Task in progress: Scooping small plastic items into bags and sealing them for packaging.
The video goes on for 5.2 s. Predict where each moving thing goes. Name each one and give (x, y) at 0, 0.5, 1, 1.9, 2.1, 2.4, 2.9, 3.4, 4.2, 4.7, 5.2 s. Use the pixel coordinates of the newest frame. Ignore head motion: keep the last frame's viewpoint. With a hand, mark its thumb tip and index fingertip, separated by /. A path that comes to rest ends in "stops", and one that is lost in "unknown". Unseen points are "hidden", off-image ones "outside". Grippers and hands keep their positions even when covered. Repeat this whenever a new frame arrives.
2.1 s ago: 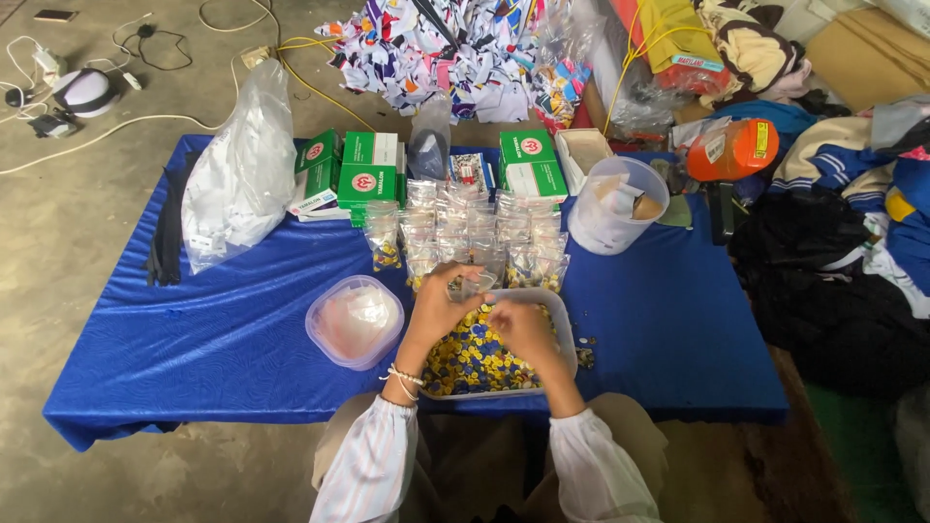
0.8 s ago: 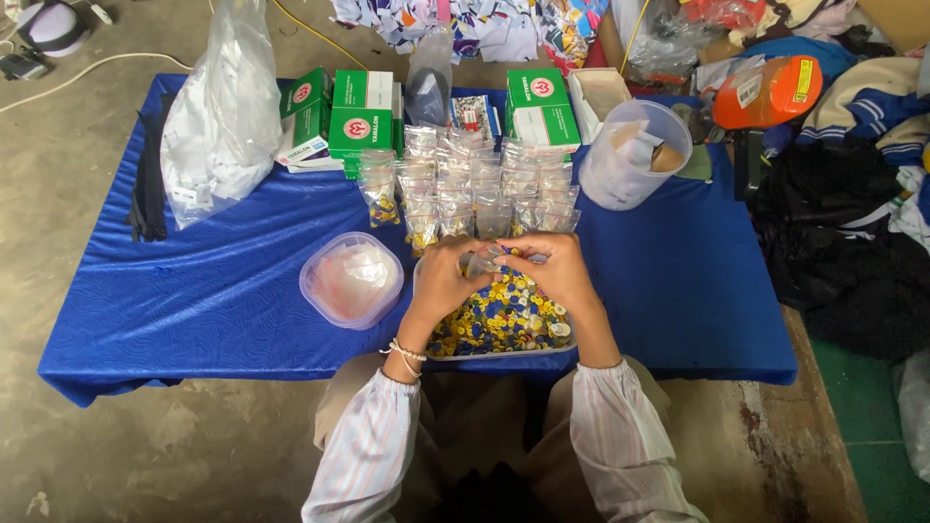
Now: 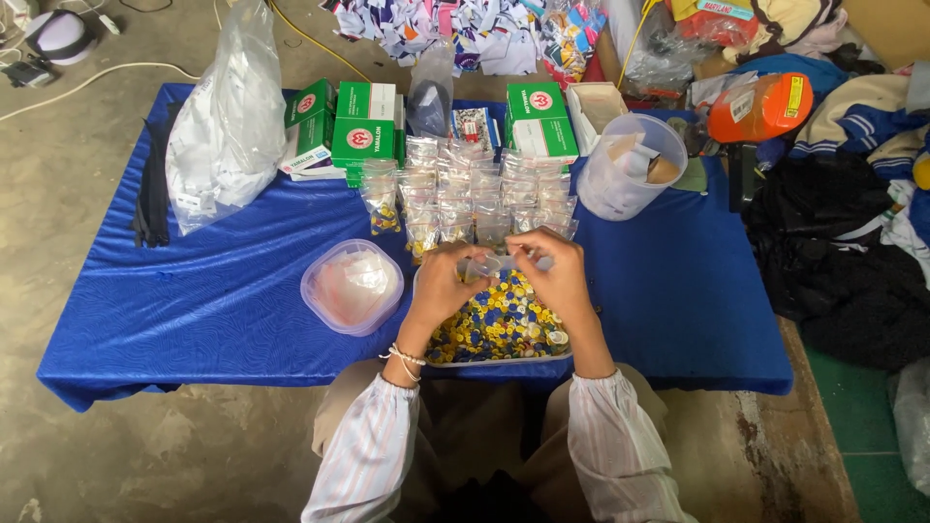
small clear zip bag of buttons: (481, 269) (466, 260) (463, 257) (482, 265) (483, 266) (487, 268) (466, 254) (456, 249) (484, 266) stops
left hand: (492, 281)/(491, 254) (484, 265)/(478, 237) (483, 267)/(480, 237) (494, 276)/(494, 248) (495, 280)/(493, 250) (496, 285)/(495, 256) (487, 270)/(484, 237) (481, 256)/(470, 224) (496, 279)/(497, 248) stops
right hand: (513, 252)/(503, 239) (446, 349)/(456, 350) (472, 326)/(467, 322) (515, 255)/(516, 244) (515, 257)/(514, 245) (511, 260)/(506, 249) (498, 277)/(490, 275) (430, 323)/(426, 297) (512, 262)/(512, 246) (509, 263)/(500, 249) (498, 259)/(497, 240)

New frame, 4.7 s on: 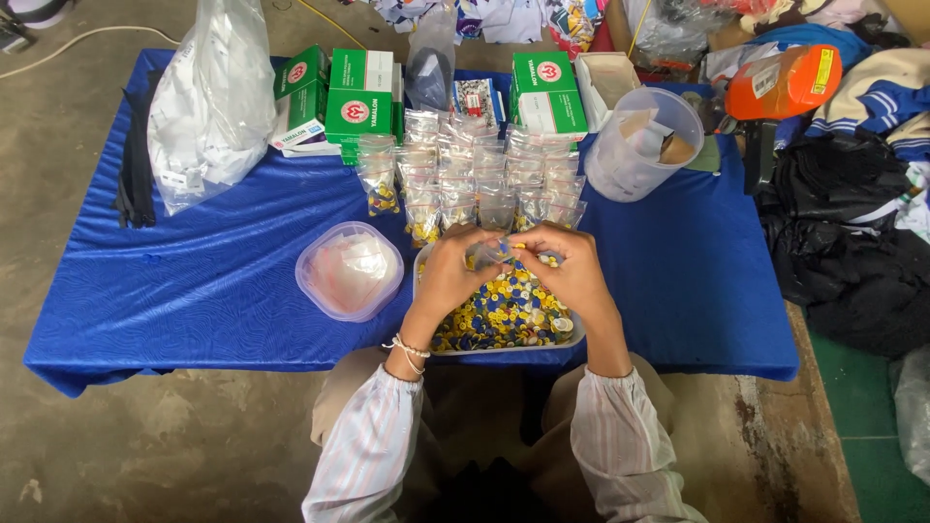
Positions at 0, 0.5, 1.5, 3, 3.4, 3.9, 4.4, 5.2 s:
small clear zip bag of buttons: (490, 254) (489, 253) (469, 236) (480, 240) (482, 238) (393, 177) (386, 203) (384, 198)
left hand: (504, 269)/(506, 238) (505, 269)/(505, 239) (489, 249)/(482, 215) (464, 230)/(472, 189) (477, 236)/(487, 222) (408, 177)/(415, 174) (380, 201)/(383, 189) (345, 283)/(336, 270)
right hand: (517, 251)/(507, 236) (505, 247)/(505, 227) (445, 303)/(453, 308) (508, 243)/(497, 242) (479, 258)/(482, 249) (512, 235)/(508, 219) (512, 234)/(509, 221) (501, 250)/(497, 241)

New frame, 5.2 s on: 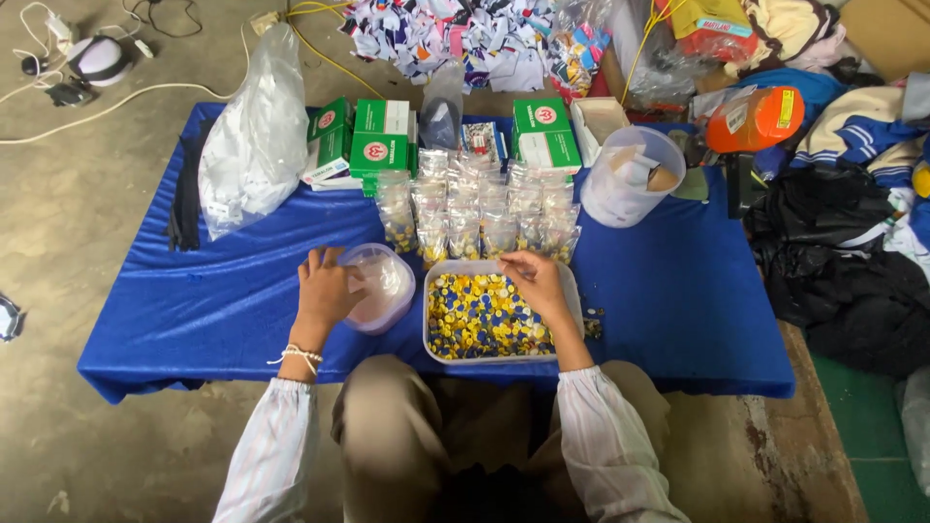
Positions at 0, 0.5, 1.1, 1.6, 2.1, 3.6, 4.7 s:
small clear zip bag: hidden (368, 279) (440, 243) (491, 253) (504, 242) (488, 249) (489, 258)
left hand: (364, 294)/(357, 283) (365, 287)/(359, 282) (417, 253)/(419, 243) (481, 251)/(489, 250) (488, 261)/(490, 257) (490, 259)/(488, 262) (484, 256)/(487, 266)

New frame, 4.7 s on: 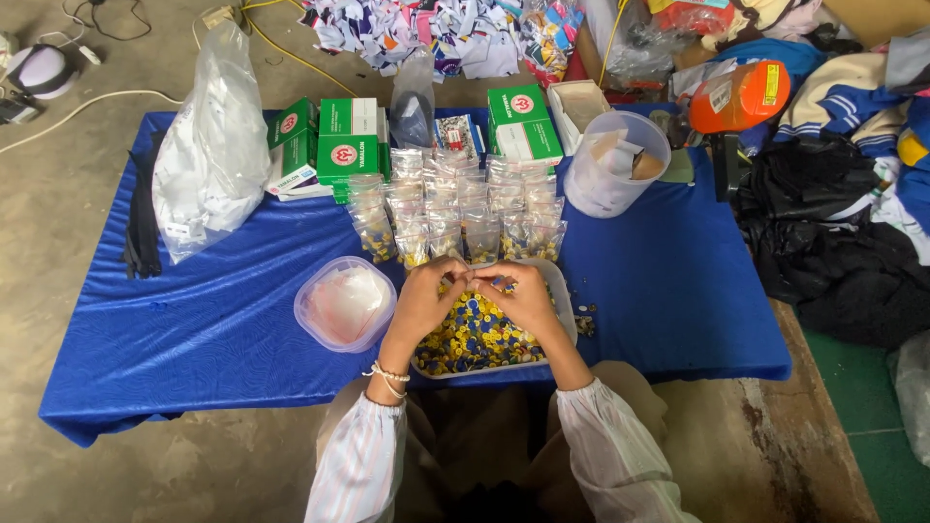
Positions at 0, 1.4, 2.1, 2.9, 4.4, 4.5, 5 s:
small clear zip bag: (469, 275) (475, 279) (439, 256) (473, 285) (451, 263) (454, 265) (474, 281)
left hand: (463, 275)/(467, 285) (481, 295)/(475, 278) (452, 266)/(433, 244) (477, 299)/(472, 278) (460, 277)/(454, 252) (462, 277)/(457, 258) (483, 291)/(471, 271)
right hand: (477, 282)/(470, 269) (474, 286)/(481, 276) (484, 319)/(484, 326) (489, 278)/(490, 268) (477, 304)/(477, 297) (495, 282)/(493, 275) (489, 271)/(484, 262)

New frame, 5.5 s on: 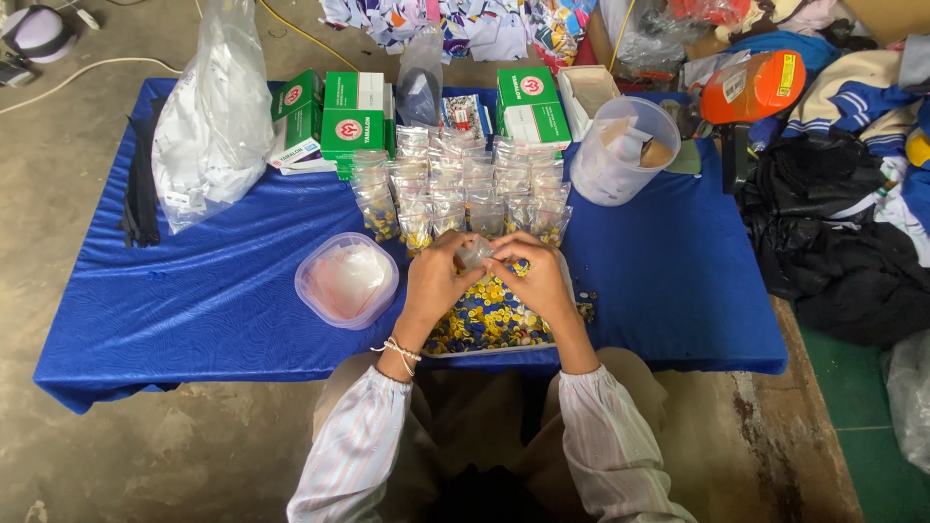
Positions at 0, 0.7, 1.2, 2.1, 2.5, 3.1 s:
small clear zip bag: (474, 253) (480, 250) (455, 234) (474, 253) (479, 259) (485, 256)
left hand: (484, 265)/(472, 236) (489, 260)/(477, 232) (467, 244)/(460, 223) (470, 264)/(468, 238) (481, 269)/(478, 242) (484, 267)/(490, 223)
right hand: (489, 259)/(488, 259) (499, 245)/(502, 243) (455, 335)/(463, 331) (504, 256)/(503, 243) (496, 255)/(496, 242) (489, 259)/(488, 254)

